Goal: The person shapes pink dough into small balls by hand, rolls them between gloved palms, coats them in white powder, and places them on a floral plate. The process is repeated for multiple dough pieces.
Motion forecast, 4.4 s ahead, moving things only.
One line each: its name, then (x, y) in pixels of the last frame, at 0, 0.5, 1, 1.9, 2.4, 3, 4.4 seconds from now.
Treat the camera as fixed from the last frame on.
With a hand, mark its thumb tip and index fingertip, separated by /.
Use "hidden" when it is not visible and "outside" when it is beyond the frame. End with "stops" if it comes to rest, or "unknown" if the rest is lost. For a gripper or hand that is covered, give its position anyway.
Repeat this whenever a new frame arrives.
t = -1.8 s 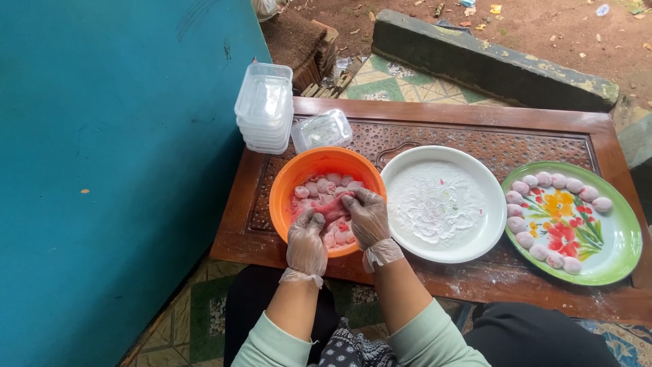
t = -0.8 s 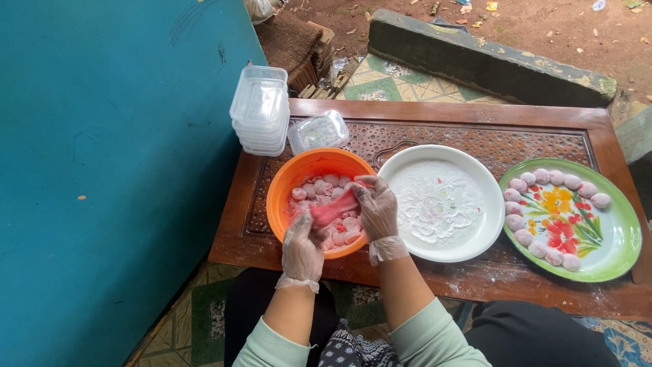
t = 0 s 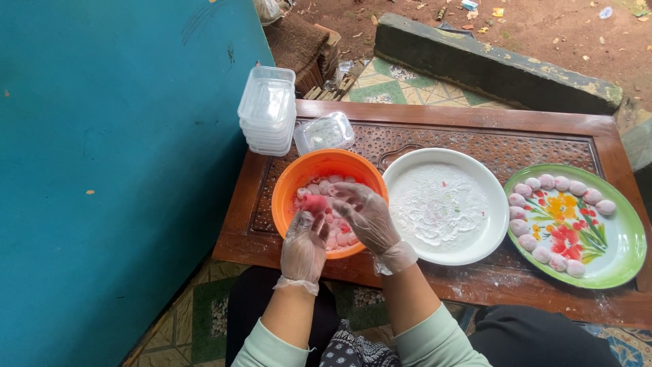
pink-red dough piece: (316, 204) (332, 204) (329, 212) (328, 213) (339, 218) (336, 211) (326, 208)
left hand: (310, 210)/(310, 202) (318, 218)/(317, 195) (348, 218)/(338, 204) (321, 210)/(325, 210) (317, 212)/(323, 216) (313, 203)/(322, 207) (341, 214)/(336, 198)
right hand: (329, 200)/(331, 184) (332, 202)/(331, 193) (327, 223)/(327, 201) (333, 200)/(332, 199) (354, 191)/(351, 194) (348, 188)/(344, 190) (322, 214)/(318, 200)

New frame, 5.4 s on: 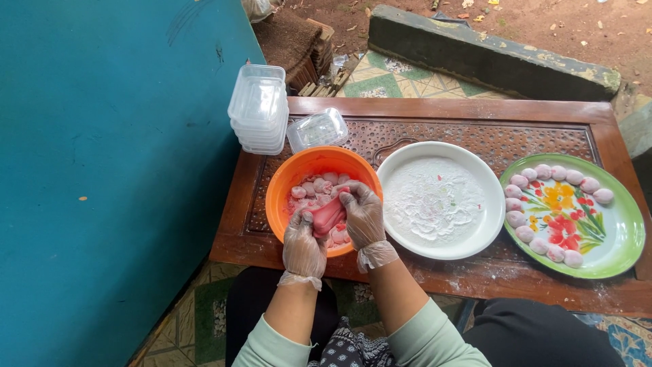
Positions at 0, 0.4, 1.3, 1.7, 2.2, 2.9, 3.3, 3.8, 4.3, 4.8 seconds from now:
pink-red dough piece: (327, 215) (330, 208) (318, 201) (323, 205) (317, 210) (314, 218) (315, 215) (340, 217) (324, 208) (310, 208)
left hand: (308, 209)/(310, 214) (323, 210)/(322, 206) (314, 213)/(314, 208) (335, 212)/(328, 202) (333, 212)/(324, 199) (301, 214)/(304, 216) (334, 215)/(318, 209) (337, 225)/(332, 221) (316, 214)/(317, 215) (312, 213)/(300, 198)
right hand: (341, 193)/(336, 188) (336, 190)/(338, 186) (312, 198)/(310, 201) (312, 213)/(316, 193) (320, 211)/(313, 204) (320, 209)/(319, 205) (320, 205)/(320, 202) (353, 184)/(346, 189) (323, 198)/(330, 191) (314, 220)/(317, 191)

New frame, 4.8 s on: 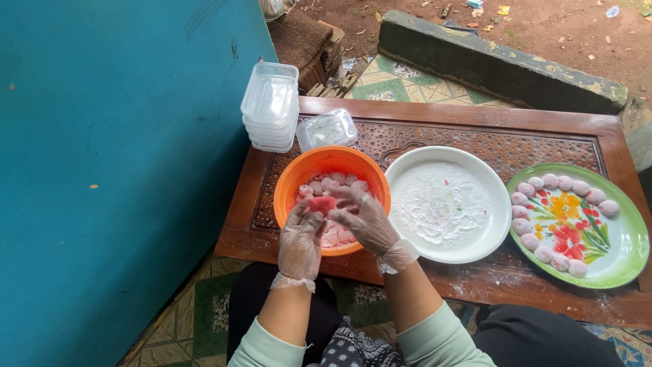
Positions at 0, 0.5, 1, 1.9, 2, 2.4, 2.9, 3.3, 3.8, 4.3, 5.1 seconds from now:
pink-red dough piece: (322, 205) (328, 212) (334, 211) (335, 199) (327, 203) (319, 205) (332, 215) (332, 214) (340, 214) (342, 215) (345, 213)
left hand: (324, 210)/(313, 194) (349, 222)/(339, 204) (321, 211)/(320, 213) (336, 204)/(337, 197) (339, 209)/(334, 199) (319, 209)/(315, 195) (347, 226)/(340, 209) (326, 211)/(329, 210) (348, 222)/(340, 210) (347, 218)/(344, 211) (325, 212)/(325, 215)
right hand: (326, 217)/(329, 188) (327, 210)/(328, 199) (345, 197)/(344, 199) (331, 199)/(341, 200) (326, 211)/(332, 207) (322, 217)/(323, 194) (331, 215)/(326, 201) (335, 209)/(328, 203) (335, 210)/(336, 202) (331, 225)/(334, 195) (360, 204)/(360, 195)

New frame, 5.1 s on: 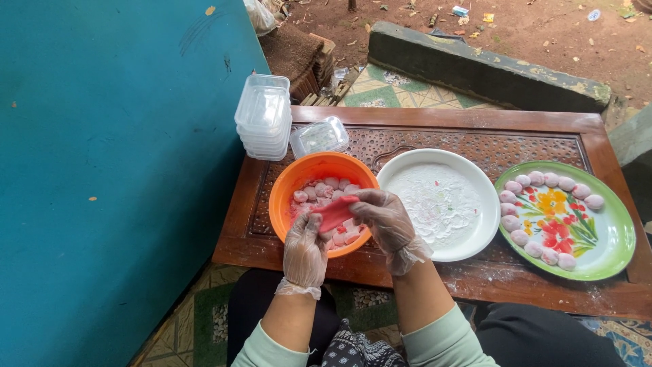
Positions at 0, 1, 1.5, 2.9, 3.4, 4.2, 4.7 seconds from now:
pink-red dough piece: (335, 213) (325, 224) (340, 223) (336, 234) (337, 230) (329, 231) (328, 223)
left hand: (316, 213)/(317, 216) (322, 225)/(317, 210) (329, 226)/(334, 213) (332, 224)/(331, 222) (329, 227)/(332, 221) (324, 221)/(324, 226) (323, 214)/(324, 218)
right hand: (349, 205)/(349, 196) (334, 244)/(328, 200) (327, 237)/(329, 210) (330, 249)/(322, 223) (328, 251)/(320, 216) (323, 233)/(319, 219) (328, 223)/(316, 206)

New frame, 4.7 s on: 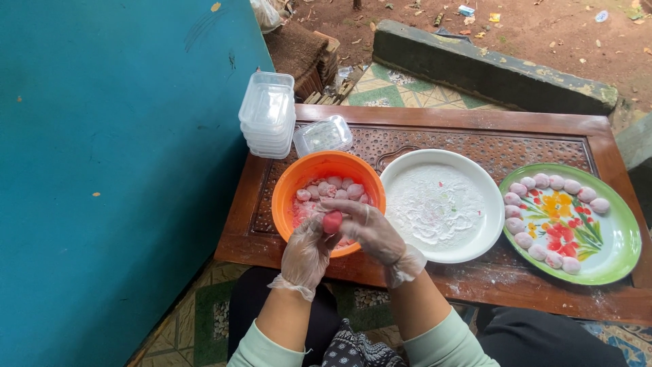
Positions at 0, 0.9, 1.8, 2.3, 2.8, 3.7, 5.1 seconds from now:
left hand: (327, 213)/(328, 217) (301, 179)/(334, 189) (352, 262)/(364, 184) (360, 289)/(368, 195) (348, 186)/(406, 176) (311, 175)/(365, 169) (313, 163)/(341, 158)
right hand: (332, 222)/(320, 205) (319, 264)/(310, 195) (386, 209)/(387, 143) (367, 282)/(369, 192) (375, 235)/(376, 164) (339, 212)/(347, 159) (313, 260)/(312, 189)

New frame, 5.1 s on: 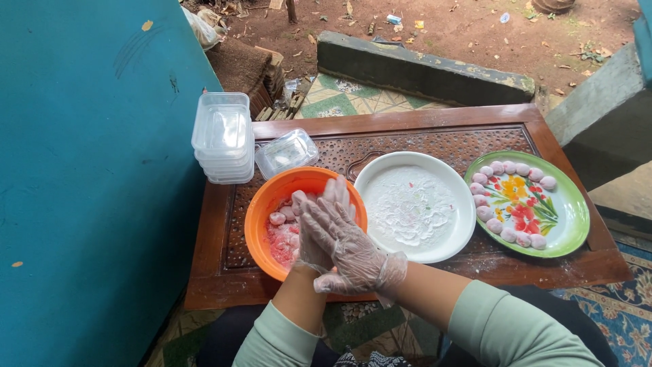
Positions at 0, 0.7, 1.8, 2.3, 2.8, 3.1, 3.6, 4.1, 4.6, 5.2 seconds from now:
pink-red dough piece: hidden hidden hidden hidden (346, 226) (380, 209) (424, 187) (412, 201) (401, 213) (410, 217)
left hand: (298, 186)/(325, 176) (323, 187)/(366, 173) (350, 201)/(353, 202) (300, 288)/(280, 226) (334, 201)/(352, 185) (306, 192)/(341, 177) (327, 190)/(342, 184) (334, 185)/(347, 181) (329, 187)/(340, 181) (331, 187)/(342, 183)
right hand: (315, 295)/(299, 215) (338, 212)/(333, 159) (329, 212)/(320, 166) (309, 250)/(297, 196) (377, 170)/(338, 143) (338, 232)/(311, 217) (420, 194)/(419, 183) (401, 201)/(386, 190) (407, 215)/(398, 210) (405, 215)/(412, 219)

